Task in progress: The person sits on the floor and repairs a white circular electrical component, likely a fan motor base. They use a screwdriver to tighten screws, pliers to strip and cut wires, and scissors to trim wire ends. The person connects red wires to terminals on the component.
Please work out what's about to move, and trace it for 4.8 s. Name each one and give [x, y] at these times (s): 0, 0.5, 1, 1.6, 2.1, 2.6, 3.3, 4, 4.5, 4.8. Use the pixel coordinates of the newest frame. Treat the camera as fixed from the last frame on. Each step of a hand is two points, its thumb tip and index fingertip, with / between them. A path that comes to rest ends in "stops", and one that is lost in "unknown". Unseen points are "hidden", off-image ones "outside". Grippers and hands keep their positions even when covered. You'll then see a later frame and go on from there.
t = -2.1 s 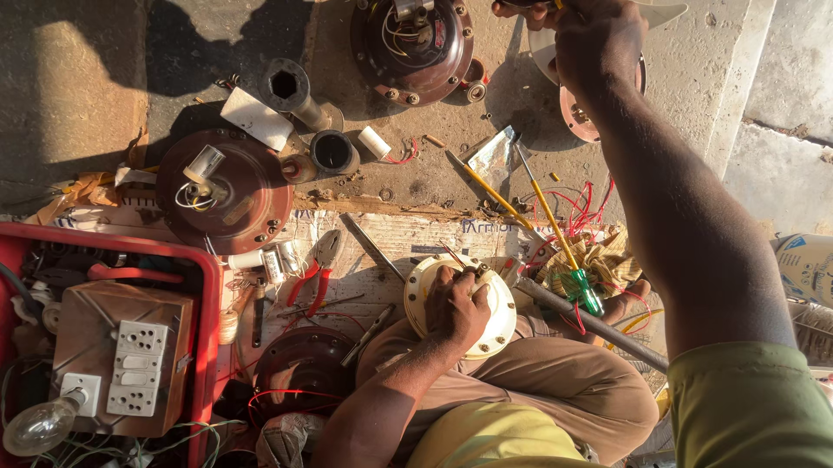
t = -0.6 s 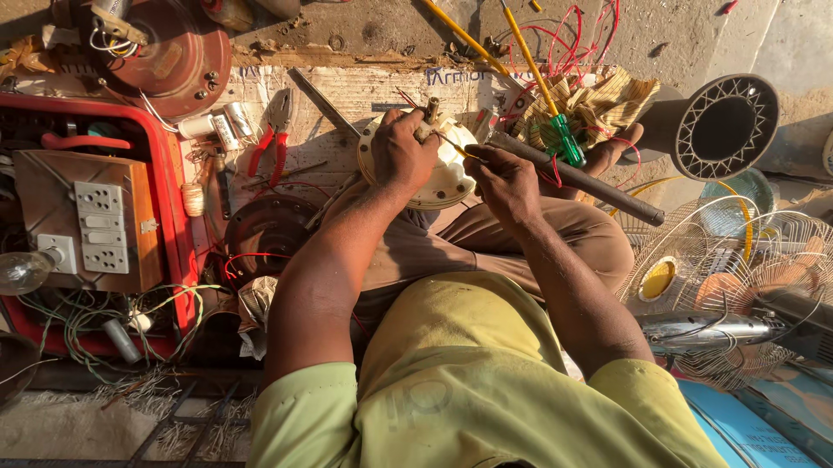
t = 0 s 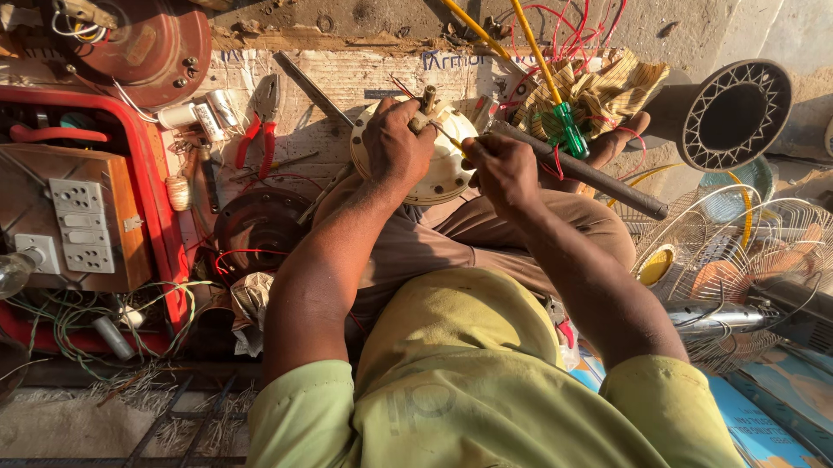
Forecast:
small yellow screwdriver: [456, 143] [456, 135] [452, 142] [489, 147] [486, 136] [447, 77] stops
left hand: [429, 130]/[414, 107] [435, 130]/[414, 102] [424, 123]/[409, 98] [424, 111]/[413, 87] [430, 115]/[424, 92] [436, 132]/[411, 96] [436, 179]/[379, 113] [434, 175]/[377, 113] [314, 133]/[291, 121] [223, 124]/[218, 120]
right hand: [468, 145]/[466, 151] [463, 144]/[466, 132] [452, 136]/[457, 147] [475, 145]/[480, 139] [471, 132]/[477, 130] [414, 89]/[446, 85] [421, 120]/[435, 102] [422, 119]/[429, 104] [423, 109]/[427, 101] [420, 112]/[426, 96]

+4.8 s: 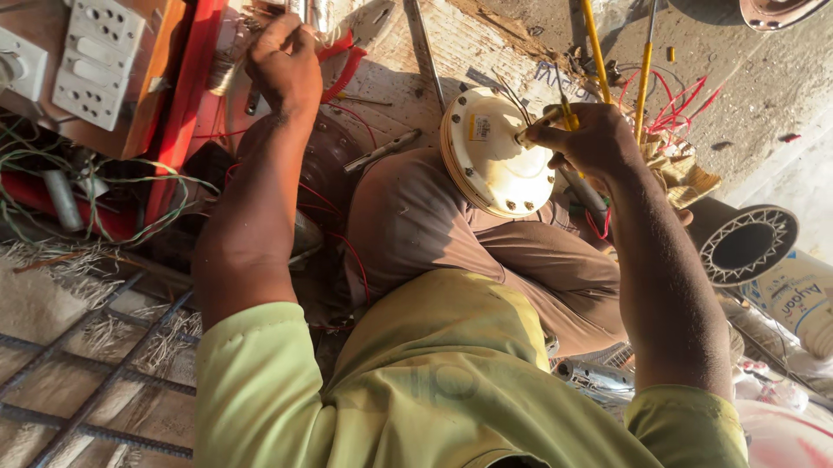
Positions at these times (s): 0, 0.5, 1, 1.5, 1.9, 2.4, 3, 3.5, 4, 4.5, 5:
small yellow screwdriver: [568, 113] [573, 121] [566, 120] [564, 111] [563, 99] [569, 102] [568, 95] [568, 98] [565, 101] [595, 111] [562, 145]
silver cylindrical capacitor: [320, 13] [319, 7] [315, 4] [352, 95] [438, 115] [513, 115] [516, 109] [515, 113] [513, 117] [520, 119] [532, 132]
left hand: [303, 28]/[297, 20] [333, 22]/[315, 16] [317, 28]/[305, 28] [344, 109]/[332, 80] [423, 120]/[415, 94] [502, 118]/[489, 104] [487, 99]/[496, 77] [485, 102]/[483, 103] [487, 121]/[488, 89] [478, 124]/[491, 119] [491, 151]/[506, 139]
right hand: [531, 136]/[537, 121] [536, 124]/[561, 150] [538, 122]/[548, 105] [539, 122]/[545, 107] [534, 113]/[548, 103] [539, 114]/[545, 99] [540, 113]/[544, 98] [538, 110]/[544, 97] [536, 112]/[546, 101] [556, 122]/[566, 105] [540, 135]/[533, 140]

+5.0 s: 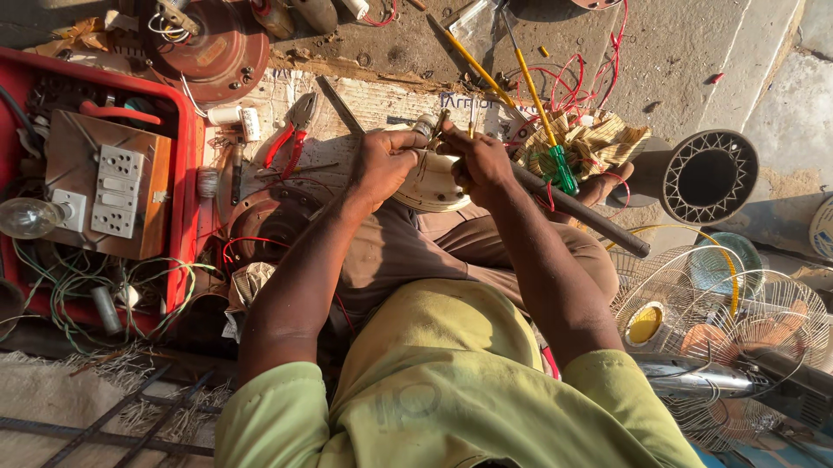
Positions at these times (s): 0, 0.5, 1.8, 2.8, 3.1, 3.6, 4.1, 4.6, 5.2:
small yellow screwdriver: [471, 133] [472, 135] [483, 137] [477, 165] [479, 168] [479, 174] [497, 168] [503, 150] [488, 182]
left hand: [415, 159]/[425, 145] [429, 130]/[435, 124] [437, 148]/[437, 145] [452, 164]/[447, 158] [451, 166]/[452, 160] [455, 168]/[457, 164] [465, 162]/[461, 156] [447, 174]/[459, 164] [453, 165]/[461, 165]
right hand: [447, 131]/[449, 138] [442, 143]/[442, 137] [467, 150]/[481, 151] [467, 165]/[467, 157] [476, 167]/[474, 157] [475, 175]/[479, 163] [479, 167]/[506, 155] [473, 164]/[488, 158] [471, 178]/[471, 163]

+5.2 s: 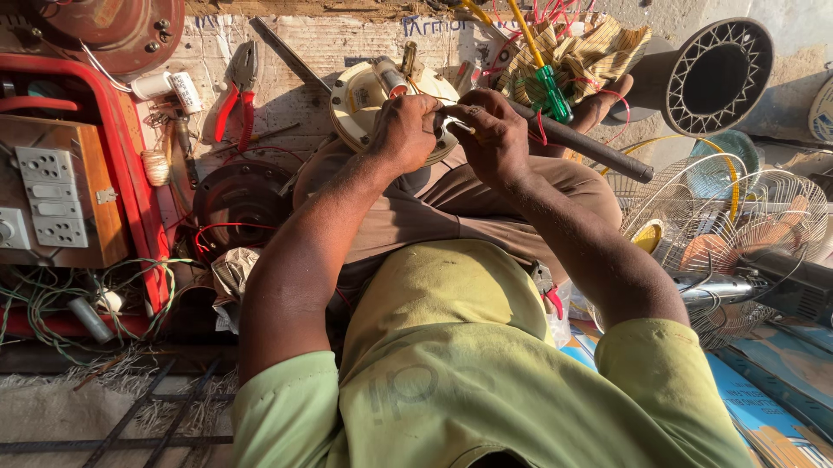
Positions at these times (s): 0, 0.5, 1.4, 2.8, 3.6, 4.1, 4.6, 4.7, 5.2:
small yellow screwdriver: [471, 129] [488, 98] [467, 94] [487, 95] [477, 91] [468, 94] [460, 93] [459, 93] [459, 85]
silver cylindrical capacitor: [391, 78] [392, 75] hidden [378, 55] [380, 66] [381, 70] stops
left hand: [432, 114]/[441, 112] [432, 121]/[448, 104] [416, 117]/[442, 95] [391, 70]/[406, 65] [427, 90]/[426, 84] [429, 99]/[432, 83] [435, 99]/[435, 90] [434, 98]/[435, 92] [429, 96]/[438, 104]
right hand: [452, 127]/[449, 110] [453, 118]/[457, 123] [449, 115]/[448, 115] [456, 119]/[461, 102] [452, 94]/[454, 88] [449, 90]/[448, 79] [449, 94]/[448, 83] [450, 95]/[456, 85] [448, 92]/[463, 86]

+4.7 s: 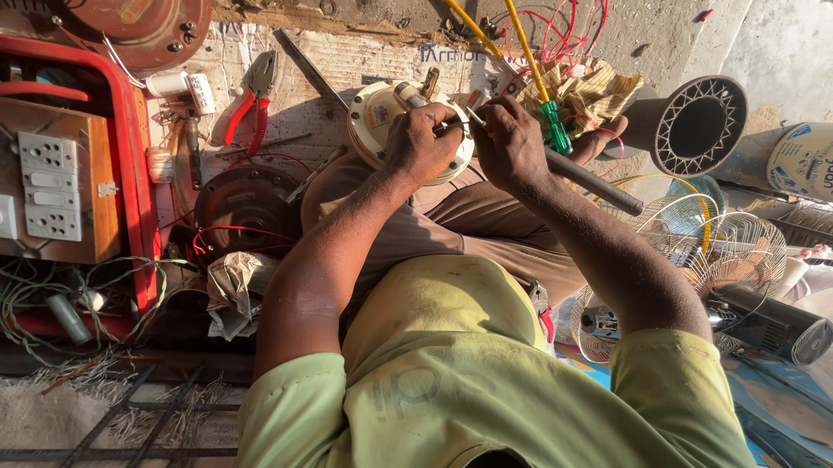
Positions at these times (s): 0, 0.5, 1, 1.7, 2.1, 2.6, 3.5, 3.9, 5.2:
small yellow screwdriver: [483, 125] [481, 117] [477, 118] [492, 143] [488, 141] [503, 139] [500, 146] [505, 142] hidden
right hand: [474, 126]/[481, 118] [470, 122]/[484, 118] [471, 123]/[484, 126] [468, 133]/[465, 117] [470, 133]/[471, 127] [488, 133]/[477, 112] [475, 133]/[472, 122] [475, 135]/[473, 126] [537, 114]/[581, 102]

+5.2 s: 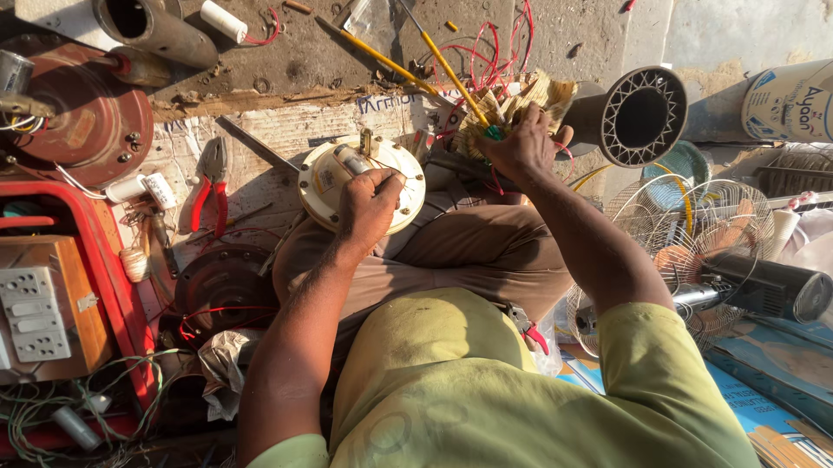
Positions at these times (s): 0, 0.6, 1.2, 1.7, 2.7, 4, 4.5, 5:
small yellow screwdriver: hidden hidden [673, 128] [728, 165] hidden [272, 62] stops
long screwdriver with green handle: [479, 117] [560, 113] [615, 96] [688, 142] [245, 149] [246, 105] stops
striped beige rag: [527, 107] [568, 120] [605, 96] [523, 116] [523, 116] hidden [641, 150] [641, 150]
black-handled scissors: hidden [500, 112] [500, 112] [500, 112] [500, 112] [500, 112] [476, 100] [495, 104]
left hand: [401, 176]/[405, 180] [401, 174]/[406, 178] [403, 166]/[406, 170] [403, 166]/[407, 170] [401, 184]/[406, 187] [386, 165]/[388, 167] stops
right hand: [481, 141]/[520, 119] [574, 152]/[587, 135] [620, 132]/[622, 114] [675, 190]/[679, 149] [289, 150]/[268, 115] unknown

